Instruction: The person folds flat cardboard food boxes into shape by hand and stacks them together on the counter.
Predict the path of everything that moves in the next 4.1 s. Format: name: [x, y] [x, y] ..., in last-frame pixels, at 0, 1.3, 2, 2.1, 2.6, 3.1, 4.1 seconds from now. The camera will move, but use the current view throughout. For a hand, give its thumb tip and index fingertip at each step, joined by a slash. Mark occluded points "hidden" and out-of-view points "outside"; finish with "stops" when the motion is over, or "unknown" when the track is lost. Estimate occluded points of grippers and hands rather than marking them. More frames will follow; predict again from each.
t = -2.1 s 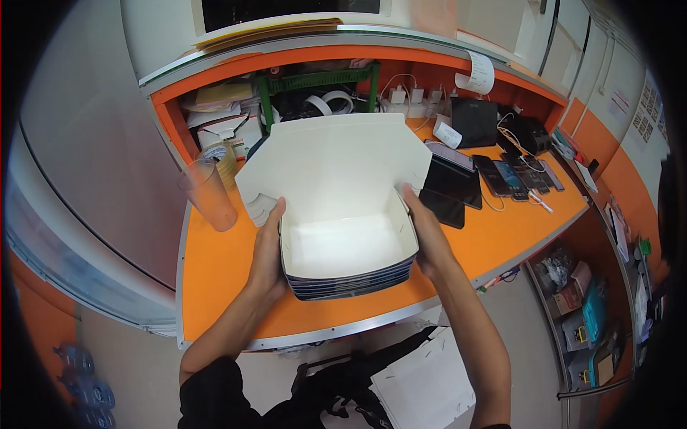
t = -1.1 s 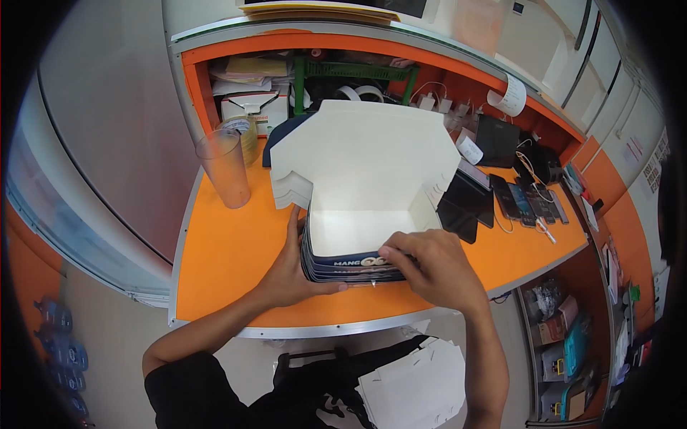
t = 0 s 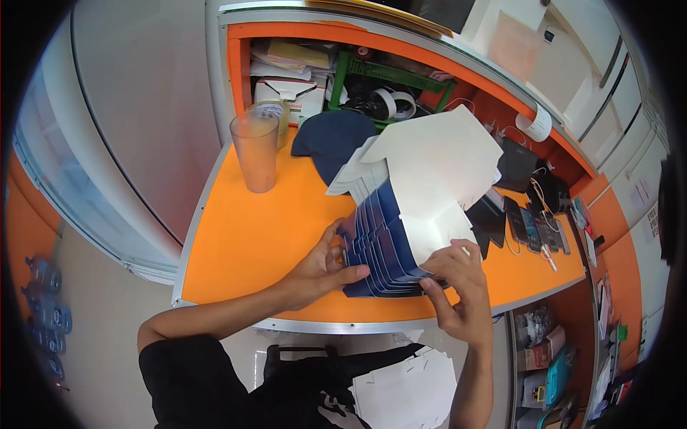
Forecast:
stack of blue and white cardboard food boxes: [413, 220] [398, 221] stops
left hand: [367, 269]/[342, 219] [353, 265]/[341, 227] [360, 258]/[348, 228] [359, 258]/[349, 229] [362, 252]/[347, 234] [367, 294]/[339, 205] [363, 282]/[347, 221]
right hand: [422, 282]/[420, 275] [405, 285]/[404, 280] [382, 288]/[388, 280] [382, 288]/[388, 281] [387, 284]/[391, 279] [422, 251]/[415, 233] [435, 275]/[429, 244]

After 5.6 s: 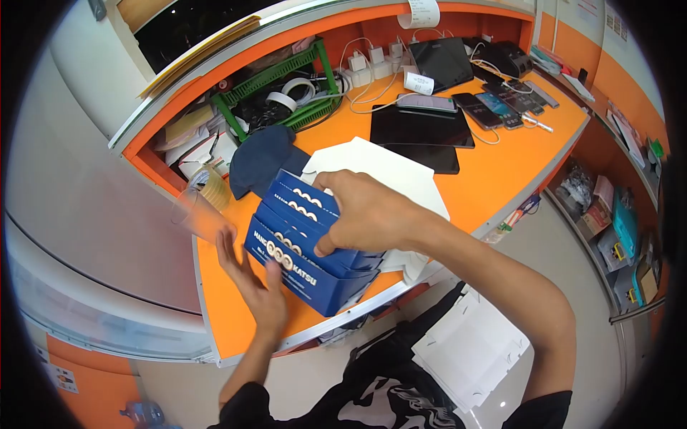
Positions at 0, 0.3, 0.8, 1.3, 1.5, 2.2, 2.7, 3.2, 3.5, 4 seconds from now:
stack of blue and white cardboard food boxes: [327, 236] [333, 227] [332, 212] [328, 213] [327, 212] [314, 213] [328, 201] [302, 176] [376, 117] [460, 177]
single blue and white cardboard food box: hidden hidden hidden hidden hidden [279, 269] [293, 263] [306, 237] [312, 207] [304, 211]
left hand: [274, 259]/[229, 234] [342, 307]/[344, 281] [314, 299]/[325, 296] [316, 298]/[325, 299] [316, 297]/[326, 297] [314, 280]/[258, 242] [319, 279]/[272, 240] [300, 268]/[269, 242] [294, 264]/[268, 243] [297, 272]/[289, 257]
right hand: [325, 250]/[321, 197] [301, 250]/[303, 210] [268, 269]/[271, 230] [269, 269]/[270, 233] [267, 267]/[269, 232] [304, 244]/[303, 202] [315, 219]/[320, 163] [331, 182]/[355, 107] [452, 164]/[459, 28] [465, 229]/[453, 190]

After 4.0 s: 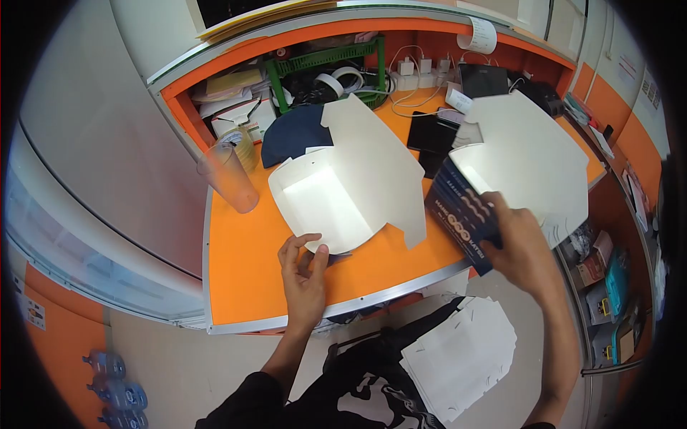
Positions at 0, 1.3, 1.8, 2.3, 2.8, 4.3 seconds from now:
single blue and white cardboard food box: [343, 191] [327, 226] [336, 260] [369, 258] [311, 211] [342, 205]
left hand: [323, 248]/[317, 233] [389, 288]/[382, 252] [342, 276]/[355, 266] [362, 278]/[378, 273] [249, 267]/[264, 240] [321, 253]/[300, 240]
right hand: [491, 239]/[489, 201] [397, 250]/[402, 242] [371, 323]/[374, 298] [394, 289]/[425, 238] [393, 208]/[382, 205] [364, 294]/[352, 266]

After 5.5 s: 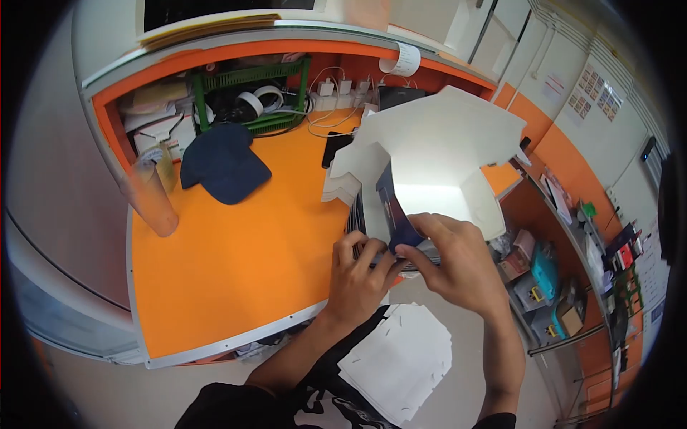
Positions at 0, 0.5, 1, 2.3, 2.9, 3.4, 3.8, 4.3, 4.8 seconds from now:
stack of blue and white cardboard food boxes: [370, 220] [358, 227] [354, 229] [351, 223] [350, 220] [349, 221] [348, 221] [349, 222] [344, 244]
single blue and white cardboard food box: [432, 182] [404, 174] [401, 175] [402, 182] stops
left hand: [392, 267]/[388, 253] [402, 270]/[390, 259] [395, 267]/[380, 255] [385, 264]/[372, 259] [385, 264]/[375, 261] [379, 263]/[368, 261] [379, 264]/[368, 263] [377, 266]/[366, 264] [407, 278]/[406, 259]
right hand: [405, 251]/[411, 229] [391, 245]/[397, 223] [379, 241]/[386, 221] [388, 251]/[390, 225] [376, 246]/[378, 218] [377, 250]/[380, 226] [377, 253]/[378, 226] [372, 257]/[373, 229] [350, 229]/[349, 218]

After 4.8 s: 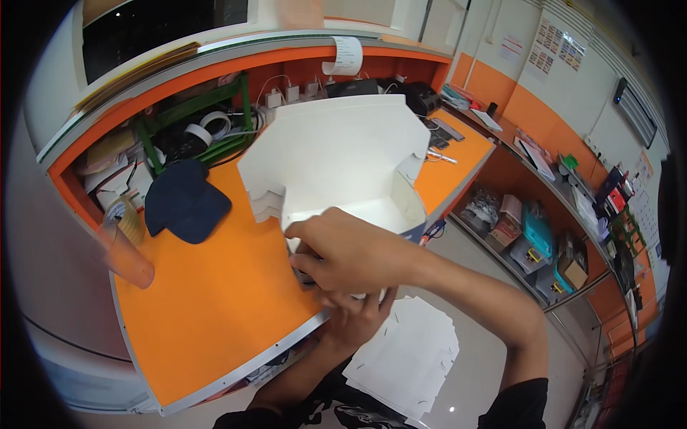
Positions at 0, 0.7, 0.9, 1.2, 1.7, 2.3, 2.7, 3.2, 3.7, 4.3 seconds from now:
stack of blue and white cardboard food boxes: [306, 268] [299, 265] [292, 261] [287, 259] [279, 253] [274, 249] [273, 249] [283, 249] [329, 263] [337, 269]
single blue and white cardboard food box: [346, 193] [331, 198] [325, 197] [319, 194] [315, 193] [317, 192] [319, 191] [320, 187] [322, 191] [329, 187]
left hand: [383, 285]/[376, 269] [361, 290]/[332, 282] [356, 283]/[330, 276] [343, 281]/[331, 279] [338, 280]/[326, 281] [333, 279]/[323, 281] [331, 277]/[320, 281] [330, 279]/[315, 267] [337, 273]/[336, 256] [321, 276]/[309, 247]
right hand: [302, 256]/[302, 243] [383, 261]/[374, 252] [369, 281]/[363, 262] [354, 277]/[360, 256] [343, 278]/[347, 257] [337, 276]/[346, 259] [332, 277]/[340, 257] [352, 257]/[343, 248] [375, 246]/[348, 235] [394, 217]/[381, 214]

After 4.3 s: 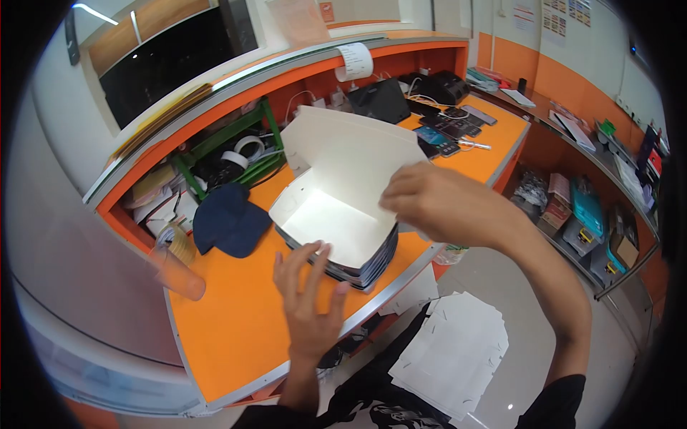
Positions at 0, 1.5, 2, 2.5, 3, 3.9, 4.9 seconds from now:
stack of blue and white cardboard food boxes: [354, 270] [349, 225] [353, 215] [360, 211] [362, 209] [365, 211] [369, 204]
single blue and white cardboard food box: [341, 195] [350, 196] [352, 186] [358, 185] [360, 183] [362, 184] [369, 178]
left hand: [340, 278]/[327, 252] [291, 206]/[298, 197] [344, 247]/[300, 189] [344, 244]/[297, 195] [343, 235]/[307, 200] [323, 230]/[309, 195] [361, 257]/[330, 216]
right hand: [408, 216]/[395, 214] [370, 261]/[381, 239] [381, 242]/[395, 200] [395, 230]/[417, 186] [416, 201]/[413, 172] [423, 199]/[414, 174] [417, 225]/[421, 196]

